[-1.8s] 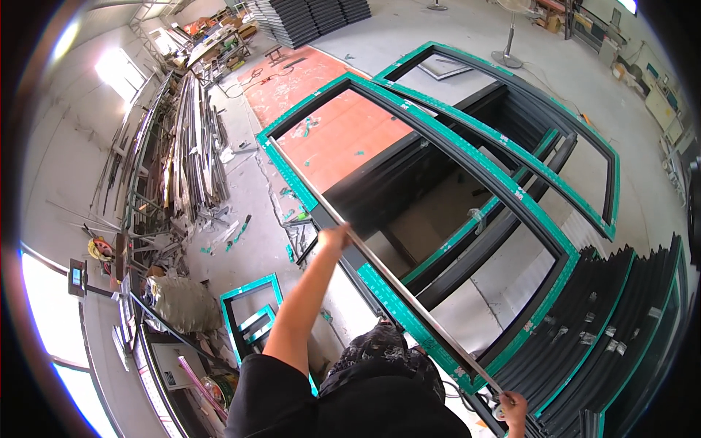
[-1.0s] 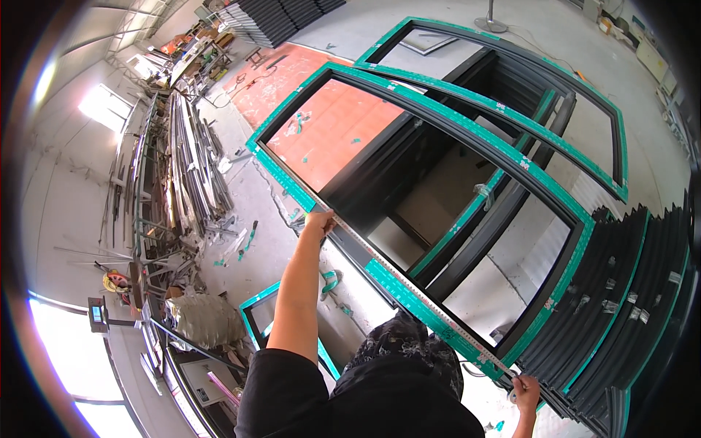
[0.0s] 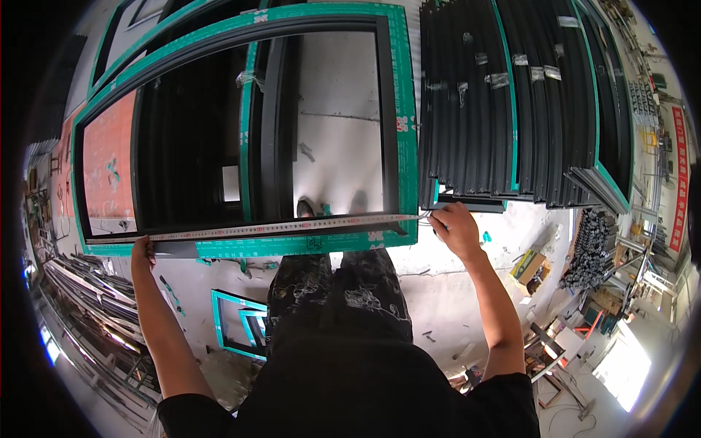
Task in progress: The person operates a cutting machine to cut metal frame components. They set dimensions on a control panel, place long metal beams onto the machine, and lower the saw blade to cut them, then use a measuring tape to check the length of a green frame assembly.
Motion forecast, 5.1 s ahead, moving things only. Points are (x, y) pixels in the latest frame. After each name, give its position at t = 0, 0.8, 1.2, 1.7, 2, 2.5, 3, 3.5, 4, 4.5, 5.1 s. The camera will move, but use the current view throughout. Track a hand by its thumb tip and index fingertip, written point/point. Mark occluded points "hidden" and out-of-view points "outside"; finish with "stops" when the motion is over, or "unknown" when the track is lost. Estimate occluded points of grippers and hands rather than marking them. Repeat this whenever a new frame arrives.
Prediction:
blue tape measure: (442, 222) (436, 226) (435, 229) (435, 224) (435, 256) (400, 315) (384, 327) (378, 325) (382, 326) stops
left hand: (146, 234)/(146, 242) (137, 236)/(134, 243) (135, 235)/(132, 243) (135, 233)/(133, 239) (171, 191)/(174, 195) (385, 193)/(386, 196) (391, 172)/(386, 181) (392, 168)/(383, 177) (392, 170)/(384, 178) (389, 163)/(382, 171) (392, 167)/(384, 172)
right hand: (432, 220)/(436, 219) (429, 224)/(434, 222) (426, 226)/(432, 224) (426, 222)/(431, 220) (420, 252)/(425, 254) (393, 294)/(387, 293) (386, 304)/(381, 308) (383, 302)/(379, 305) (385, 303)/(381, 306) (385, 302)/(383, 305) (386, 304)/(387, 306)

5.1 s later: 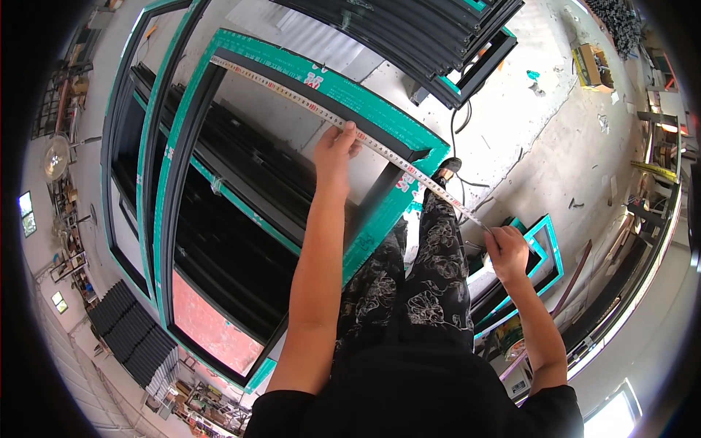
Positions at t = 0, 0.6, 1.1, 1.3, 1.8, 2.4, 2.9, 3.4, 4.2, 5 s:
blue tape measure: (496, 261) (490, 259) (492, 257) (493, 258) (499, 269) (422, 224) (348, 304) (341, 363) (319, 406) (355, 432)
left hand: (351, 124)/(355, 133) (355, 123)/(358, 135) (355, 121)/(358, 135) (355, 122)/(358, 135) (359, 120)/(365, 128) (361, 257)/(368, 248) (412, 325)/(414, 318) (443, 327)/(441, 324) (380, 333)/(386, 321) (372, 430)/(371, 424)
right hand: (488, 235)/(491, 236) (493, 236)/(495, 237) (493, 236)/(495, 236) (493, 237)/(496, 236) (495, 238)/(500, 243) (378, 232)/(393, 231) (331, 314)/(343, 314) (329, 366)/(339, 368) (320, 409)/(324, 409) (358, 433)/(360, 432)

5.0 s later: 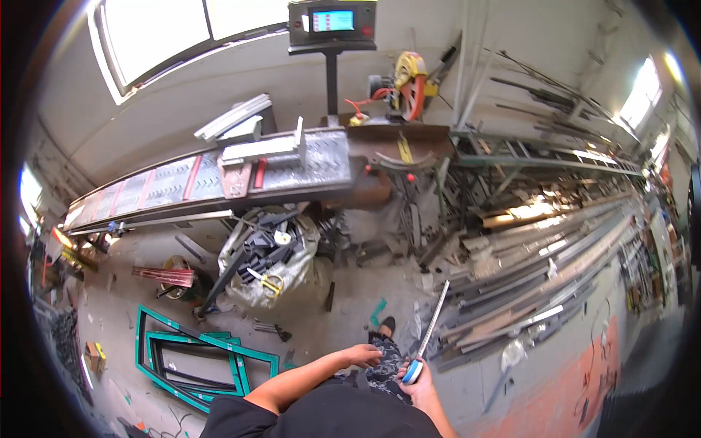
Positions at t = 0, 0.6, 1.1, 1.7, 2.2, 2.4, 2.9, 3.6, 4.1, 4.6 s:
blue tape measure: (413, 371) (384, 242) (353, 167) (353, 172) (337, 168) (335, 166) (336, 167) (340, 170) (341, 173) (339, 177)
left hand: (382, 350)/(382, 353) (371, 214)/(381, 222) (341, 151)/(348, 157) (334, 160)/(342, 163) (320, 155)/(327, 160) (318, 153)/(325, 157) (319, 153)/(326, 157) (323, 157)/(329, 161) (323, 160)/(330, 164) (320, 164)/(328, 168)
right hand: (419, 354)/(410, 359) (377, 227)/(372, 234) (360, 87)/(361, 81) (340, 43)/(339, 32) (331, 42)/(325, 31) (333, 42)/(326, 31) (333, 41)/(327, 32) (330, 39)/(327, 26) (333, 42)/(329, 34) (334, 40)/(330, 33)

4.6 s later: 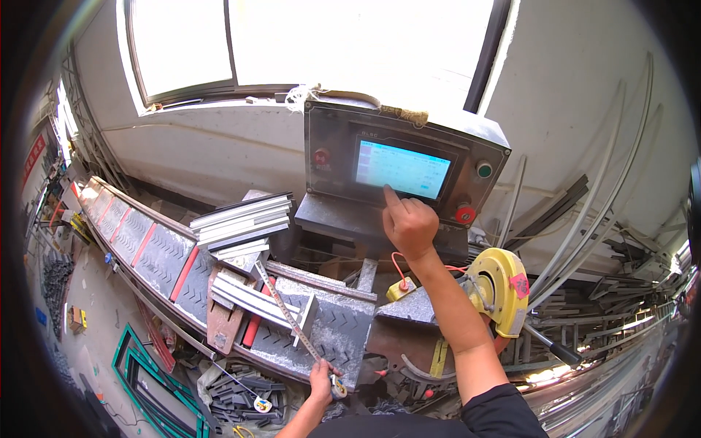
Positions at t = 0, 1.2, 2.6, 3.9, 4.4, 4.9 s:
blue tape measure: (337, 388) (334, 357) (365, 385) (361, 391) hidden hidden
left hand: (322, 360)/(330, 367) (301, 332)/(314, 339) (341, 355)/(355, 364) (345, 371)/(354, 375) (333, 368)/(337, 375) (321, 362)/(314, 363)
right hand: (392, 205)/(390, 188) (421, 220)/(413, 201) (427, 222)/(418, 207) (434, 208)/(423, 199) (443, 204)/(437, 195) (380, 341)/(379, 344)

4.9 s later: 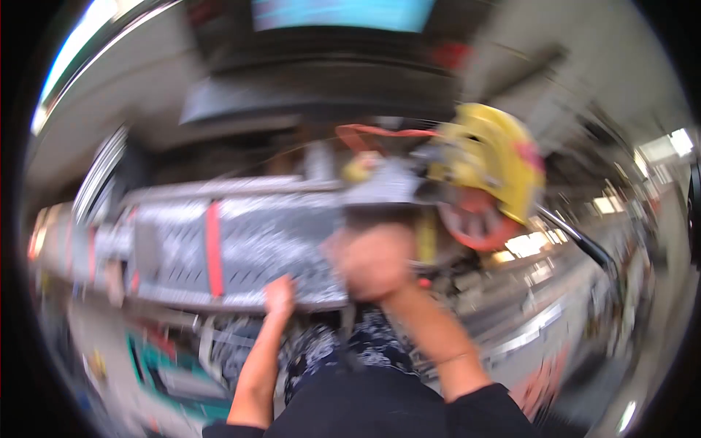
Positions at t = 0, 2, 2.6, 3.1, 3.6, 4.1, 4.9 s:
yellow chop saw head with handle: (487, 175) (487, 175) (496, 169) (515, 172) (483, 174) stops
long dark metal strip: hidden (568, 201) (560, 211) (514, 227) (400, 228) (365, 234) (287, 237)
right hand: (355, 261)/(355, 264) (547, 209)/(544, 211) (519, 216)/(518, 217) (437, 241)/(437, 238) (329, 239)/(325, 242) (387, 278)/(385, 279) (381, 249)/(378, 248)

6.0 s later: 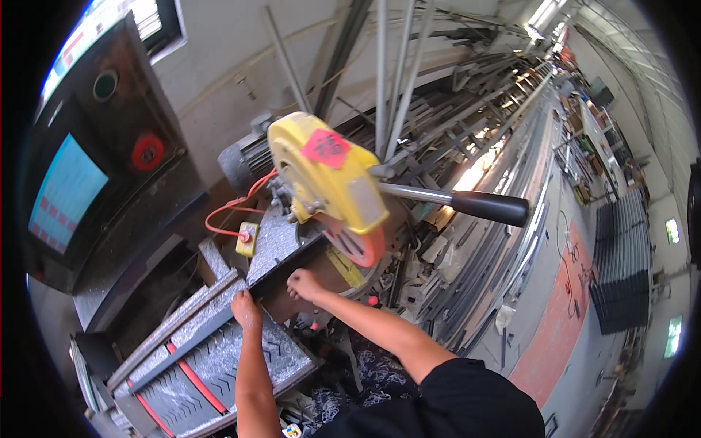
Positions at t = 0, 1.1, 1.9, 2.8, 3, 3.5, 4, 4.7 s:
blue tape measure: (256, 388) (256, 388) (256, 388) (256, 388) (256, 388) (256, 388) (259, 385) (273, 385)
yellow chop saw head with handle: (326, 186) (328, 223) (314, 223) (326, 201) (319, 187) stops
long dark metal strip: (243, 303) (226, 316) (214, 316) (240, 332) (251, 362) (260, 371) stops
left hand: (257, 302)/(248, 298) (250, 307)/(242, 304) (245, 304)/(236, 299) (268, 317)/(265, 316) (294, 340)/(288, 337) (294, 354)/(277, 345) (271, 386)/(249, 392) (282, 391)/(261, 375)
right hand: (286, 280)/(287, 286) (420, 318)/(430, 310) (406, 315)/(412, 309) (444, 274)/(443, 241) (434, 220)/(434, 196) (451, 139)/(438, 145) (411, 203)/(397, 193) (387, 222)/(377, 211)

